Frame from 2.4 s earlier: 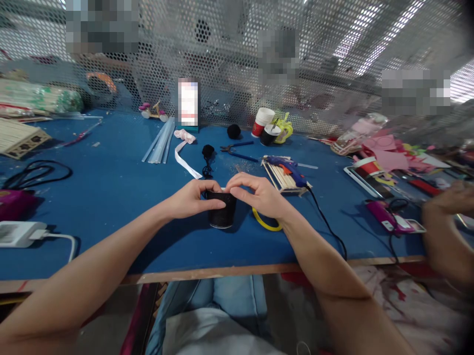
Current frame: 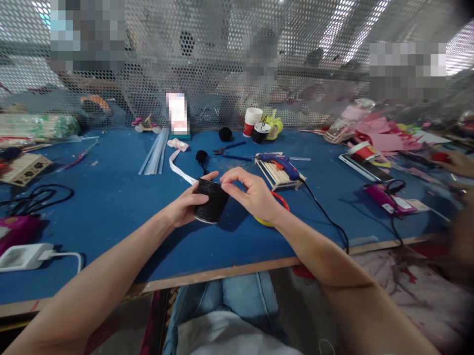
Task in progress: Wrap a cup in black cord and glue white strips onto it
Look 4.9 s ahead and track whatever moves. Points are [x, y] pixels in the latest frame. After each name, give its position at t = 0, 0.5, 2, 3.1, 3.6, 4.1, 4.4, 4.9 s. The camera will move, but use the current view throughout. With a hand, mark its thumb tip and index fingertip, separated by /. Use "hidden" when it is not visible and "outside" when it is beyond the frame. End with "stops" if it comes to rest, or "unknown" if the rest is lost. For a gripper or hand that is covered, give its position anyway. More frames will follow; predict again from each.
paper cup wrapped in black cord: [211, 201] [210, 188] [191, 176] [190, 172] [183, 166] [186, 169] [195, 175] [198, 175]
scissors with red and yellow handles: [271, 207] [271, 207] [271, 207] [267, 203] [255, 211] [249, 208] [244, 202] [247, 200]
left hand: [208, 198]/[216, 175] [220, 202]/[209, 169] [190, 177]/[202, 169] [197, 178]/[193, 159] [194, 172]/[184, 152] [197, 174]/[185, 149] [204, 185]/[193, 159] [209, 191]/[196, 157]
right hand: [225, 184]/[224, 187] [214, 179]/[215, 185] [234, 181]/[235, 180] [257, 209]/[247, 199] [267, 220]/[238, 206] [239, 204]/[231, 204] [232, 201]/[229, 196] [241, 207]/[230, 195]

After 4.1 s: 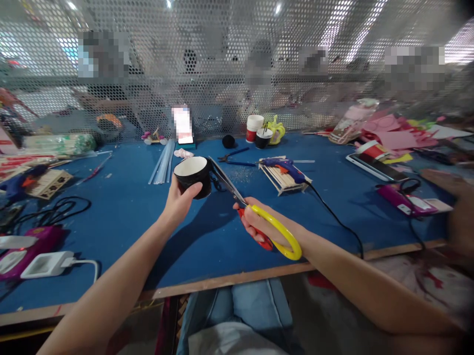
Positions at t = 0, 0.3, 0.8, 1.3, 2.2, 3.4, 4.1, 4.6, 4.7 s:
paper cup wrapped in black cord: [193, 177] [201, 183] [203, 183] [207, 186] [197, 188] [193, 186] [211, 204] [217, 206] [218, 207]
scissors with red and yellow handles: [253, 213] [248, 208] [251, 206] [253, 207] [263, 195] [260, 192] [255, 198] stops
left hand: [203, 182]/[191, 160] [209, 192]/[198, 168] [214, 198]/[201, 166] [214, 205]/[205, 168] [186, 178]/[208, 177] [182, 172]/[204, 177] [203, 184]/[227, 200] [213, 192]/[231, 200] [213, 192]/[231, 201]
right hand: [243, 210]/[236, 210] [236, 207]/[233, 202] [245, 212]/[235, 202] [248, 211]/[238, 204] [251, 207]/[260, 188] [256, 200]/[260, 188] [225, 190]/[228, 196] [231, 182]/[227, 195] [229, 185]/[228, 196]

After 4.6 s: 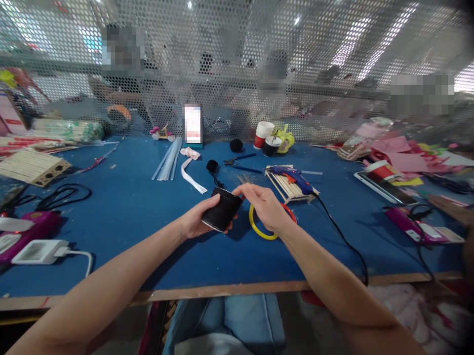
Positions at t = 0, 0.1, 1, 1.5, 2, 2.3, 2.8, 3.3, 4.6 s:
paper cup wrapped in black cord: [221, 210] [222, 211] [226, 212] [208, 182] [237, 167] stops
ball of black cord: [213, 167] [213, 167] [213, 167] [213, 167] [213, 167] [215, 163] [212, 142] [222, 143] [222, 143]
bundle of white ribbon: [189, 160] [189, 160] [189, 160] [189, 160] [189, 160] [189, 160] [189, 160] [192, 155] [202, 175]
left hand: [219, 195]/[236, 205] [219, 195]/[236, 206] [229, 204]/[234, 205] [222, 191]/[209, 173] [243, 176]/[231, 160] [218, 180]/[218, 160] [210, 148]/[215, 143] [192, 180]/[197, 181] [195, 180]/[197, 174]
right hand: [240, 187]/[234, 200] [238, 190]/[234, 201] [235, 191]/[234, 203] [256, 180]/[250, 182] [254, 201]/[257, 194] [255, 202]/[258, 198] [255, 203]/[257, 199] [256, 196]/[254, 200] [274, 185]/[268, 178]

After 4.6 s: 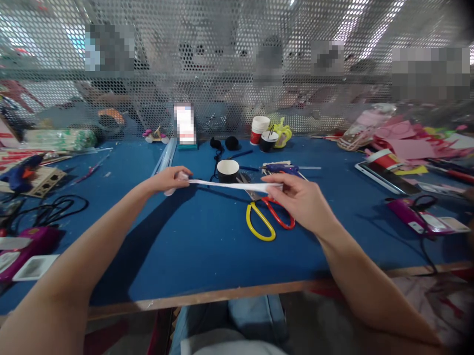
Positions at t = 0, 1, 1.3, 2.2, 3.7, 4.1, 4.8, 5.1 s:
paper cup wrapped in black cord: [228, 172] [228, 172] [228, 172] [228, 172] [250, 205] [250, 206] [248, 202] [244, 194]
bundle of white ribbon: [194, 181] [176, 189] [178, 187] [235, 186] [190, 188] stops
left hand: [190, 184]/[192, 177] [243, 186]/[236, 191] [233, 190]/[228, 192] [229, 185]/[227, 187] [242, 214]/[237, 217] [242, 214]/[238, 218] [239, 210]/[235, 212] [234, 202]/[232, 205]
right hand: [267, 189]/[261, 181] [253, 188]/[250, 175] [240, 185]/[241, 188] [250, 177]/[250, 174] [251, 192]/[249, 197] [251, 193]/[254, 201] [252, 190]/[254, 195] [254, 184]/[256, 179]

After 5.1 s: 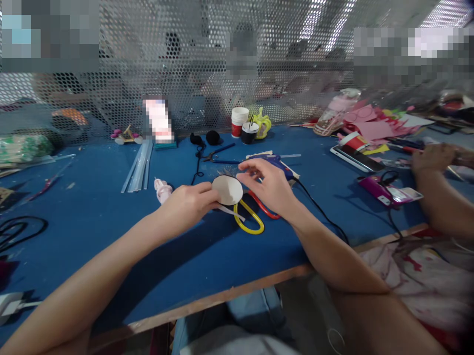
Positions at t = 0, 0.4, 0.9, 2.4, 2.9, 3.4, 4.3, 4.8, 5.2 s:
paper cup wrapped in black cord: [227, 191] [218, 199] [218, 199] [228, 185] [232, 183] [236, 189] [234, 193] [229, 188] [233, 189]
bundle of white ribbon: [163, 191] [216, 196] [218, 195] [215, 195] [215, 186] [225, 200] [229, 203] [226, 193] [226, 195]
left hand: [217, 201]/[216, 204] [214, 196]/[211, 199] [211, 195]/[212, 190] [219, 194]/[218, 191] [219, 194]/[209, 171] [213, 198]/[211, 202] [219, 199]/[222, 176] [219, 192]/[217, 176] [216, 190]/[218, 179]
right hand: [237, 179]/[238, 174] [225, 198]/[222, 193] [228, 195]/[229, 198] [217, 201]/[227, 169] [231, 185]/[233, 165] [251, 189]/[231, 170] [241, 176]/[224, 172] [235, 181]/[229, 167] [239, 192]/[228, 169]

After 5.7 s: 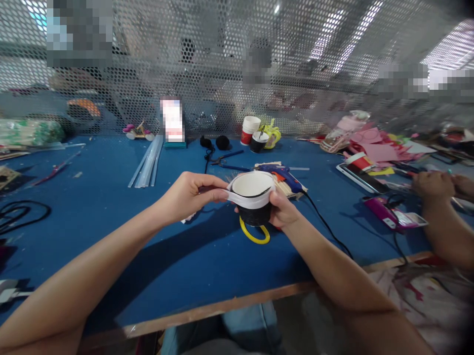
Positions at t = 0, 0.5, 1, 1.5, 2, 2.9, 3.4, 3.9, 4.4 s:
paper cup wrapped in black cord: [253, 198] [250, 202] [238, 187] [226, 185] [224, 186] [232, 194] stops
scissors with red and yellow handles: [256, 231] [256, 231] [256, 231] [256, 231] [256, 231] [256, 231] [256, 231] [256, 231] [253, 210]
bundle of white ribbon: [241, 200] [241, 207] [232, 194] [220, 194] [214, 199] [231, 203] [227, 200] [205, 201] [186, 201]
left hand: [231, 196]/[233, 193] [233, 201]/[228, 198] [225, 195]/[225, 197] [212, 191]/[216, 193] [220, 198]/[213, 191] [230, 198]/[232, 193] [229, 207]/[231, 197] [210, 188]/[207, 192] [186, 174]/[181, 175]
right hand: [271, 194]/[241, 178] [270, 198]/[237, 183] [249, 196]/[236, 172] [224, 201]/[229, 171] [223, 198]/[227, 170] [224, 207]/[226, 203] [232, 202]/[227, 202] [240, 195]/[237, 189] [251, 216]/[256, 204]

